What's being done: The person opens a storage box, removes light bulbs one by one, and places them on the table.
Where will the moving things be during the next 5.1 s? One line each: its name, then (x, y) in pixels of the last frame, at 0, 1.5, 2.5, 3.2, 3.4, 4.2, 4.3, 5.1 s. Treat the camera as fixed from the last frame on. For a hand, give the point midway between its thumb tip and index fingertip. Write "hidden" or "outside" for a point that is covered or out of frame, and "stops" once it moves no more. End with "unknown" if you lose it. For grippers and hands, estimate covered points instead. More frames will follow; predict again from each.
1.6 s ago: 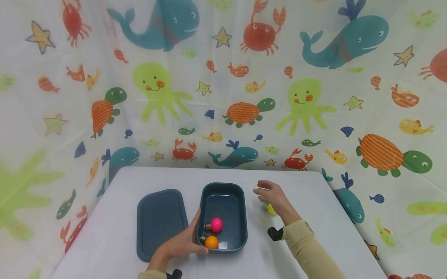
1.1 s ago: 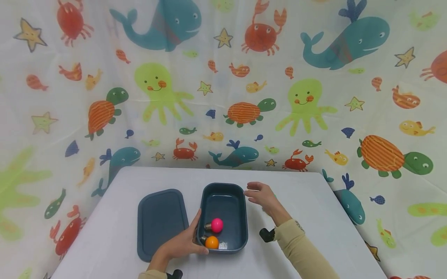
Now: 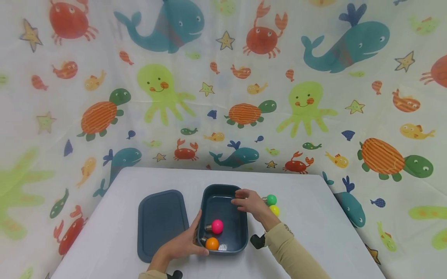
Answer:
pink light bulb: (216, 227) (216, 227) (215, 225) (240, 201) (245, 201) (262, 206) (263, 207) (269, 213)
right hand: (230, 198) (214, 220) (212, 223) (238, 198) (243, 198) (259, 203) (260, 204) (267, 211)

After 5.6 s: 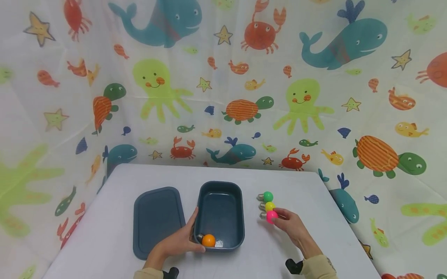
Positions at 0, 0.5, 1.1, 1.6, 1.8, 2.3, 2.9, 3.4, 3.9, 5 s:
right hand: (269, 215) (268, 216) (267, 218) (270, 213) (270, 205) (256, 195) (240, 192) (234, 194) (224, 198) (210, 214)

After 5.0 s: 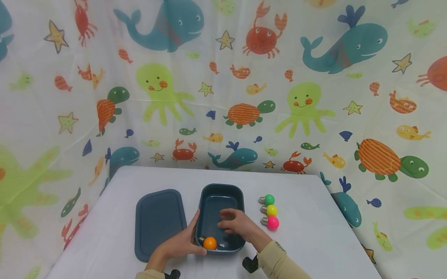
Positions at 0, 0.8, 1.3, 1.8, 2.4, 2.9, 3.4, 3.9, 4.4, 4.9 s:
orange light bulb: (209, 243) (209, 243) (209, 243) (208, 243) (208, 243) (208, 242) (213, 233) (223, 220) (235, 214) (246, 213)
right hand: (214, 220) (210, 228) (207, 233) (204, 237) (204, 241) (204, 243) (208, 231) (220, 218) (232, 209) (244, 210)

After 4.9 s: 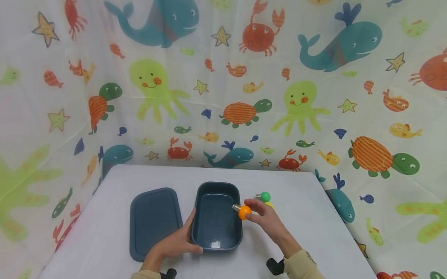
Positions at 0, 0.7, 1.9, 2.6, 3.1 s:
orange light bulb: (243, 212) (259, 216) (267, 229) (267, 234) (267, 234)
right hand: (241, 209) (256, 212) (263, 227) (262, 232) (262, 232)

